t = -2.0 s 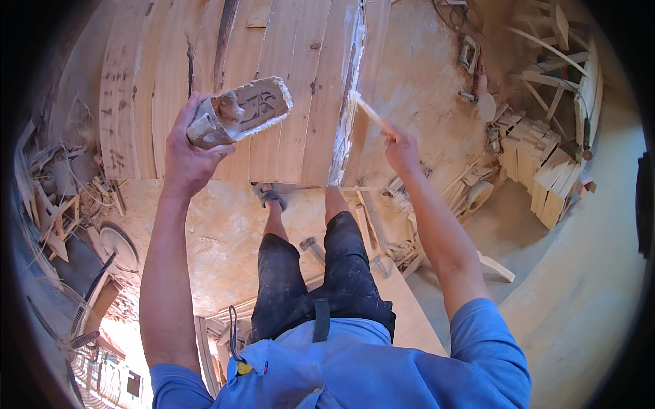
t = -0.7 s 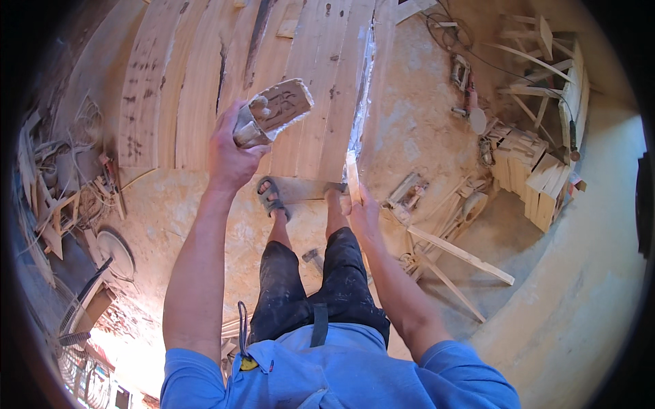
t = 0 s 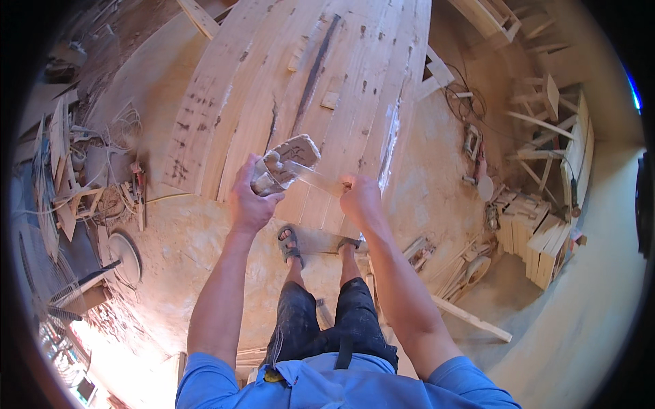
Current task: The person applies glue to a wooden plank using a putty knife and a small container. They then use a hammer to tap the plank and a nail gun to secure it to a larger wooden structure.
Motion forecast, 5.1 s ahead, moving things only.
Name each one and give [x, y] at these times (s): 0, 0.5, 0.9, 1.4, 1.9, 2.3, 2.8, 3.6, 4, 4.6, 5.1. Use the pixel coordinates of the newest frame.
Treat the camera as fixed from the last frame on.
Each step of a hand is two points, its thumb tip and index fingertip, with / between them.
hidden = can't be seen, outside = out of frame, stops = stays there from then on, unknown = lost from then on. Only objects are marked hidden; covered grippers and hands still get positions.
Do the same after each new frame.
cut plastic glue container: [285, 166] [238, 143] [232, 146] stops
short wooden glue spreader: [315, 178] [262, 124] [262, 124] [262, 124] [262, 124] [262, 124] [262, 124] hidden hidden hidden hidden
long thin wooden strip: [318, 67] [318, 67] [318, 67] [320, 74] [349, 122] [353, 191] [391, 204] [383, 184] [385, 180] [384, 181] [384, 191]
left hand: [283, 195]/[258, 157] [237, 162]/[206, 144] [289, 169]/[268, 166] [295, 147]/[289, 142] [356, 222]/[356, 225] [283, 188]/[293, 186] [311, 276]/[311, 274] [350, 261]/[351, 260] [351, 256]/[354, 255] [357, 249]/[360, 252] [374, 263]/[369, 269]
right hand: [345, 191]/[339, 182] [367, 203]/[370, 192] [404, 270]/[404, 263] [350, 237]/[347, 229] [354, 174]/[347, 175] [421, 222]/[417, 211] [444, 168]/[444, 157] [390, 155]/[392, 158] [393, 153]/[389, 135] [400, 150]/[390, 133] [413, 153]/[401, 135]

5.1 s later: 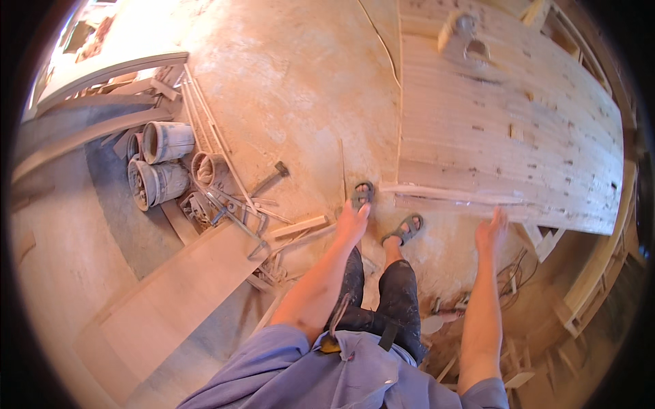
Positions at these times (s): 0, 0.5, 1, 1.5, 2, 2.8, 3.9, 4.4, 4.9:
claw hammer with wooden handle: [269, 180] [269, 180] [272, 176] [275, 172] [284, 171] [312, 176] [348, 229] [354, 146] [360, 145]
left hand: [361, 207]/[348, 206] [274, 230]/[268, 230] [281, 174]/[275, 174] [281, 169]/[279, 169] [292, 171]/[283, 166] [319, 172]/[328, 167] [439, 196]/[472, 202] stops
right hand: [481, 223]/[495, 208] [435, 269]/[438, 260] [391, 288]/[388, 284] [394, 270]/[393, 265] [372, 271]/[378, 262] [335, 234]/[354, 218] [365, 241]/[361, 240] [365, 177]/[362, 173] [370, 170]/[366, 166]

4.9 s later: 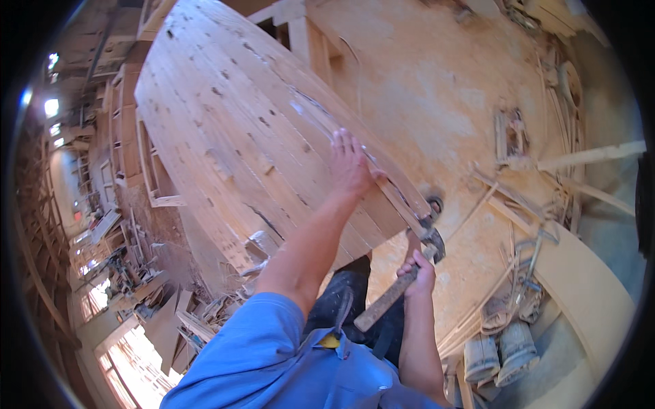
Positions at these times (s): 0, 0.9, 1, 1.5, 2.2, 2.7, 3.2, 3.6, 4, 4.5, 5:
long thin wooden strip: [378, 179] [363, 163] [363, 160] [364, 160] [359, 159] [352, 158] [355, 157] [371, 157] [376, 149] [377, 151] [383, 152]
claw hammer with wooden handle: [402, 281] [407, 280] [409, 282] [407, 280] [399, 280] [393, 279] [432, 255] [393, 134] [313, 80] [312, 82] [321, 89]
left hand: [382, 175]/[352, 135] [360, 150]/[323, 110] [362, 151]/[324, 112] [361, 149]/[324, 114] [354, 147]/[320, 114] [346, 142]/[316, 110] [350, 144]/[317, 111] [359, 150]/[326, 115] [350, 135]/[331, 113] stops
right hand: [417, 251]/[416, 257] [422, 251]/[422, 257] [421, 251]/[422, 257] [422, 251]/[422, 257] [413, 248]/[413, 254] [407, 248]/[405, 251] [426, 236]/[433, 236] [394, 143]/[400, 132] [326, 90]/[326, 79] [324, 89]/[324, 78] [335, 99]/[337, 86]

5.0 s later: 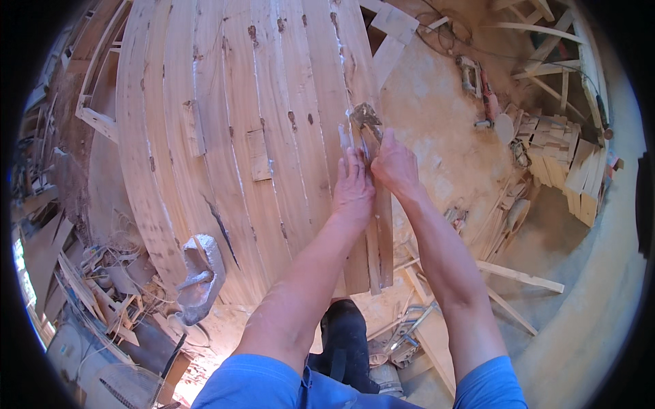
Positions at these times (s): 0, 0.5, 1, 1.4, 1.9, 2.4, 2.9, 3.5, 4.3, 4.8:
long thin wooden strip: [370, 213] [375, 238] stops
claw hammer with wooden handle: [378, 136] [357, 263] [290, 237] stops
yellow tape measure: [313, 387] [313, 387] hidden hidden hidden hidden outside [126, 342] [82, 303] hidden
left hand: [364, 187]/[364, 156] [312, 268]/[309, 242] [242, 321]/[227, 304] [246, 332]/[247, 324] [258, 392]/[246, 381] outside/[255, 402] outside [122, 345]/[121, 336] [94, 309]/[94, 310] [176, 269]/[176, 269]
right hand: [380, 154]/[388, 141] [337, 251]/[344, 245] [327, 291]/[323, 279] outside outside outside outside [131, 358]/[124, 348] [185, 354]/[189, 347] [222, 356]/[230, 354]

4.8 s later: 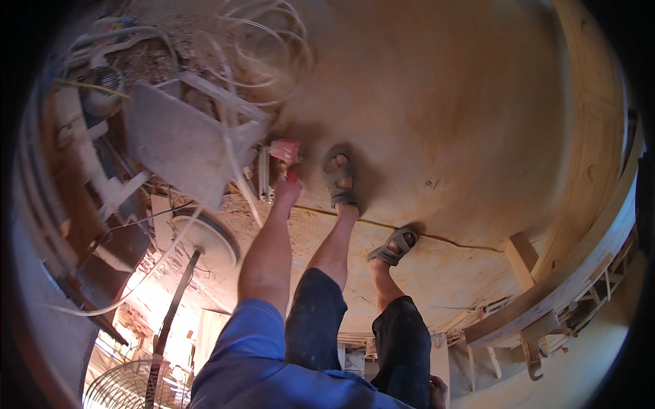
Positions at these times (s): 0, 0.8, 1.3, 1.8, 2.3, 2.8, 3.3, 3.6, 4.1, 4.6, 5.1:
red pneumatic nail gun: [283, 162] [440, 339] outside outside [546, 363] [574, 309] [578, 305] [579, 304] [579, 304] [575, 313] [571, 311]
left hand: [301, 183]/[290, 176] [400, 373]/[417, 358] outside [471, 392]/[466, 388] [556, 321]/[564, 309] [567, 288]/[575, 278] [569, 288]/[577, 280] [570, 289]/[577, 280] [570, 290]/[577, 281] [569, 289]/[577, 280] [563, 296]/[572, 285]
right hand: [428, 382]/[425, 377] [400, 393]/[406, 367] outside outside [535, 362]/[536, 362] [567, 313]/[567, 311] [574, 308]/[574, 304] [573, 307]/[573, 305] [573, 308]/[573, 306] [568, 316]/[568, 315] [565, 313]/[564, 313]

